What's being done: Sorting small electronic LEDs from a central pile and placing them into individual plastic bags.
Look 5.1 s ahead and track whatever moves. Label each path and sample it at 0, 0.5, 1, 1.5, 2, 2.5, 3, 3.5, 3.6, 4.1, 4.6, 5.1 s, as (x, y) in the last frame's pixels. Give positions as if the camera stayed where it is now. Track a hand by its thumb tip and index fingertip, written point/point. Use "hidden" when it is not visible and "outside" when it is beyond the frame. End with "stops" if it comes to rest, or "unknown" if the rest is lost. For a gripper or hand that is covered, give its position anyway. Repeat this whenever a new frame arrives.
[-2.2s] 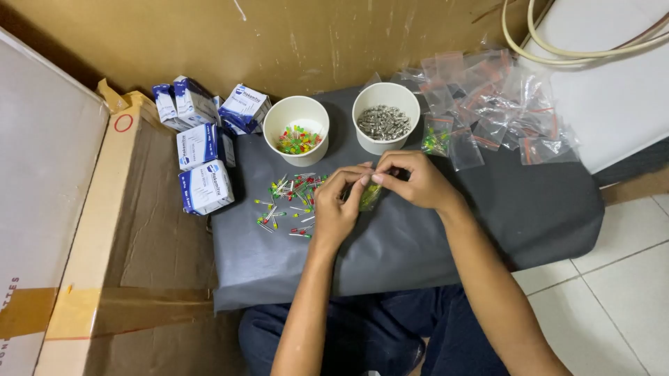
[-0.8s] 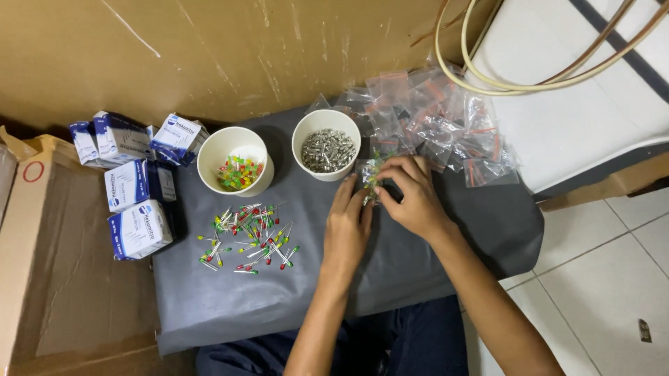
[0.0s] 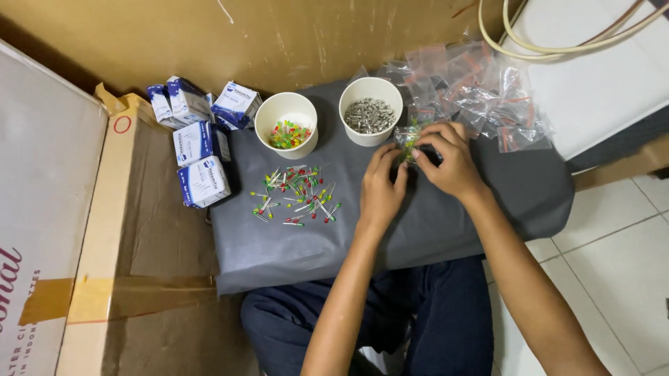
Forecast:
yellow LED with wire legs: hidden hidden hidden hidden hidden hidden hidden (314, 183) (315, 181) (318, 185) (331, 166) (413, 158)
left hand: (405, 164)/(402, 151) (405, 166)/(405, 156) (405, 167)/(404, 155) (407, 165)/(407, 153) (405, 164)/(404, 148) (342, 188)/(340, 176) (306, 200)/(304, 194) (315, 193)/(305, 185) (310, 192)/(298, 182) (311, 191)/(307, 187) (315, 191)/(309, 187) (402, 181)/(397, 174)
right hand: (414, 151)/(417, 146) (407, 158)/(412, 155) (409, 161)/(410, 155) (412, 158)/(411, 153) (416, 150)/(416, 145) (353, 191)/(341, 176) (327, 188)/(327, 184) (325, 180)/(325, 180) (326, 178)/(325, 178) (324, 181)/(324, 182) (334, 167)/(324, 160) (415, 161)/(411, 151)

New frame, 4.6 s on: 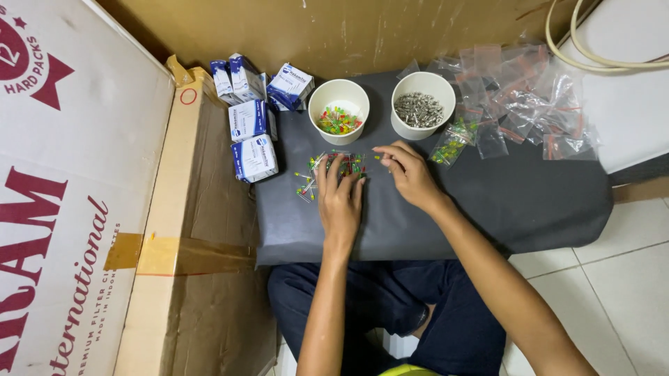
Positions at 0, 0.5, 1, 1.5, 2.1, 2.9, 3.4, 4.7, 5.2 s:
yellow LED with wire legs: (380, 158) (461, 158) (462, 167) (462, 172) (444, 182) (440, 175) stops
left hand: (363, 180)/(357, 175) (448, 179)/(444, 171) (456, 180)/(450, 172) (453, 183)/(447, 167) (431, 181)/(443, 161) (427, 177)/(440, 165) (428, 184)/(431, 168) (323, 191)/(321, 190) (322, 190)/(320, 193)
right hand: (384, 158)/(375, 151) (463, 161)/(460, 151) (467, 171)/(468, 167) (467, 176)/(469, 172) (451, 188)/(449, 182) (449, 191)/(448, 178) (439, 176)/(437, 163) (341, 178)/(340, 177) (345, 174)/(343, 168)

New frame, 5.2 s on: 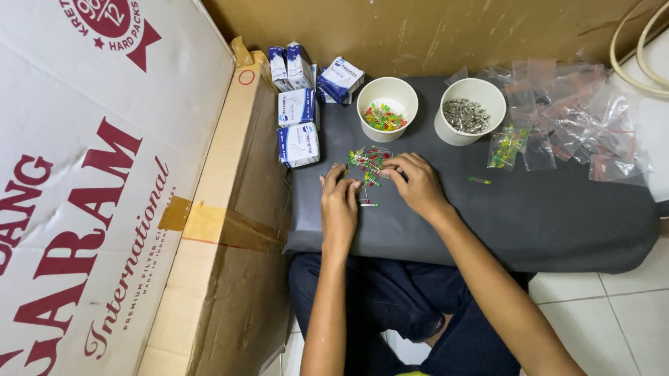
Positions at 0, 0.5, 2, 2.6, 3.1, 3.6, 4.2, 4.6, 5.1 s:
yellow LED with wire legs: hidden (376, 174) (393, 170) (487, 173) (487, 179) stops
left hand: (361, 182)/(358, 185) (362, 190)/(360, 187) (379, 184)/(375, 186) (473, 182)/(468, 181) (474, 178)/(470, 175) (472, 184)/(470, 182) (422, 171)/(422, 166) (360, 184)/(361, 176) (365, 185)/(362, 177)
right hand: (385, 169)/(384, 164) (381, 176)/(381, 171) (397, 173)/(393, 169) (498, 174)/(497, 172) (499, 175)/(497, 172) (499, 174)/(497, 171) (431, 176)/(426, 167) (371, 182)/(365, 175) (377, 176)/(369, 171)

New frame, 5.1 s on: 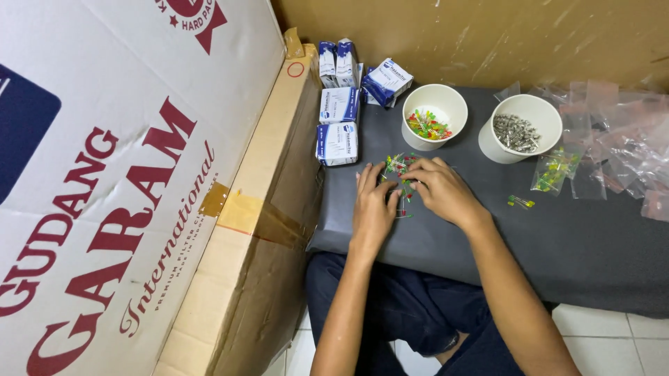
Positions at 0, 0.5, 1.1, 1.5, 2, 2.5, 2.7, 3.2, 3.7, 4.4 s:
yellow LED with wire legs: hidden hidden hidden (405, 173) (417, 175) (418, 183) (417, 184) (419, 172) (507, 184) (533, 197)
left hand: (399, 194)/(397, 185) (396, 190)/(393, 189) (394, 182)/(393, 186) (390, 184)/(397, 169) (396, 186)/(398, 181) (401, 190)/(400, 187) (402, 192)/(402, 188) (407, 193)/(405, 190) (484, 204)/(481, 200) (522, 205)/(517, 200)
right hand: (413, 185)/(405, 179) (408, 187)/(403, 182) (409, 176)/(406, 172) (412, 175)/(409, 170) (423, 176)/(419, 170) (423, 179)/(421, 172) (423, 178)/(420, 171) (427, 176)/(425, 172) (518, 186)/(518, 184) (540, 197)/(540, 190)

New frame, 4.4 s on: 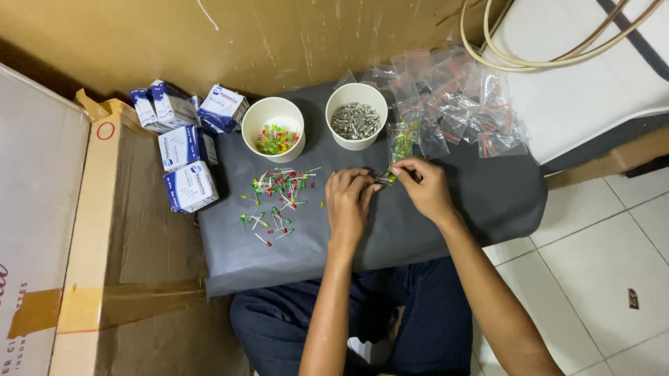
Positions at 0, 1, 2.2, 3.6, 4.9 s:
left hand: (379, 187)/(373, 183) (377, 192)/(372, 178) (258, 217)/(249, 203) (258, 210)/(251, 200) (260, 208)/(258, 202)
right hand: (395, 172)/(392, 166) (398, 171)/(393, 167) (267, 206)/(249, 192) (266, 197)/(262, 198) (283, 196)/(275, 194)

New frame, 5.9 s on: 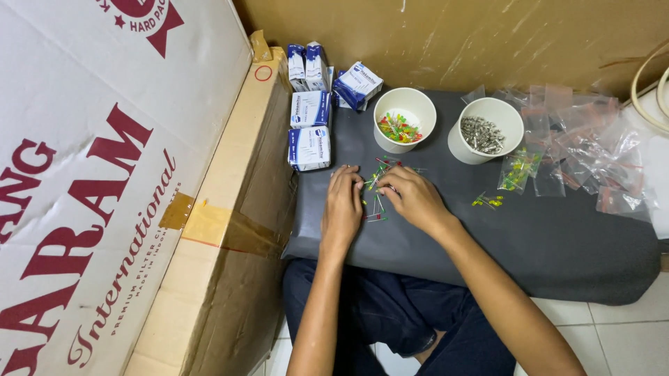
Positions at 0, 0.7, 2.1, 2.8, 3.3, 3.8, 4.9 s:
yellow LED with wire legs: (376, 188) (386, 184) (516, 195) (508, 197) hidden hidden hidden
left hand: (362, 184)/(361, 184) (365, 187)/(368, 184) (498, 201)/(501, 200) (489, 200)/(489, 190) (419, 206)/(428, 193) (347, 204)/(352, 193) (359, 185)/(356, 187)
right hand: (383, 191)/(380, 189) (393, 186)/(386, 182) (521, 197)/(522, 193) (527, 192)/(528, 187) (458, 190)/(456, 181) (368, 198)/(361, 192) (374, 175)/(371, 172)

